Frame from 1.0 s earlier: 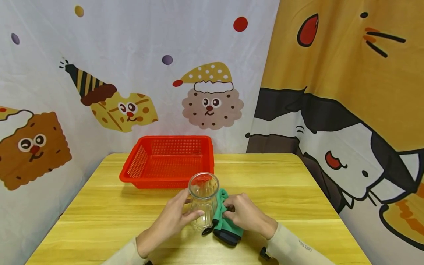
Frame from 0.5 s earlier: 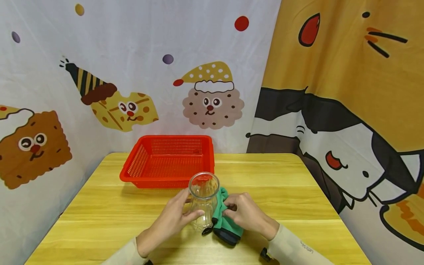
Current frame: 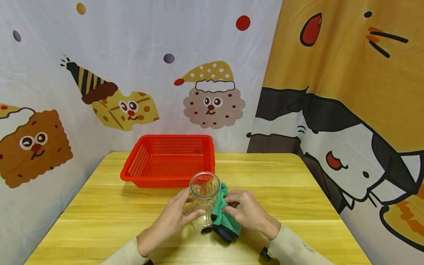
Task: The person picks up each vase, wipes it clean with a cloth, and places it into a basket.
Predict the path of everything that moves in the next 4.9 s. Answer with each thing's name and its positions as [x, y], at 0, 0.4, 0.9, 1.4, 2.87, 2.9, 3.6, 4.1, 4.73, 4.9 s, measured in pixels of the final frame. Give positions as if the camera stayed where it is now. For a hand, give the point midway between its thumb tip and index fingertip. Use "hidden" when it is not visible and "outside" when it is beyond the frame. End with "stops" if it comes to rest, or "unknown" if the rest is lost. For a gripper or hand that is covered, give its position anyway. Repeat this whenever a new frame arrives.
green cleaning cloth: [225, 216] [222, 210] [222, 207] [226, 202] [252, 185] [253, 185] [269, 187] [264, 192] stops
right hand: [223, 210] [221, 204] [223, 200] [231, 196] [259, 179] [260, 179] [269, 178] [261, 184] [256, 194] [256, 192]

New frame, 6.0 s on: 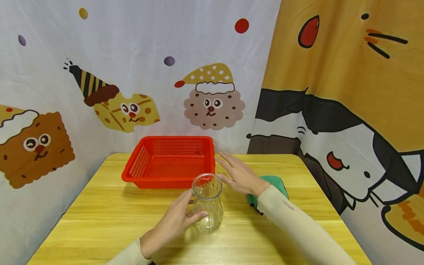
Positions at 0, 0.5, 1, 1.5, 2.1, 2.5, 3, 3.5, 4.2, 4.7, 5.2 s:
clear glass vase: [207, 204] [208, 204] [208, 205] [208, 206] [207, 208] [203, 208] [197, 202] [186, 185] [180, 168] [177, 158] [175, 148]
left hand: [207, 201] [207, 201] [207, 203] [209, 201] [210, 203] [208, 205] [202, 201] [189, 188] [180, 172] [178, 161] [178, 149]
right hand: [217, 167] [209, 168] [208, 168] unknown

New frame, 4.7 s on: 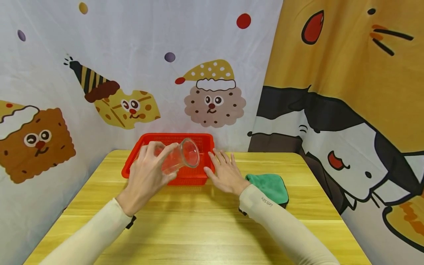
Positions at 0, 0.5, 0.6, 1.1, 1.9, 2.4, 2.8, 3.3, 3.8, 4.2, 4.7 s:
clear glass vase: [177, 156] [175, 145] [175, 144] [174, 140] [176, 145] [178, 152] [179, 154] stops
left hand: [178, 159] [177, 147] [178, 145] [179, 142] [183, 145] [185, 150] [185, 153] [190, 154] [190, 152] [186, 151] [189, 156]

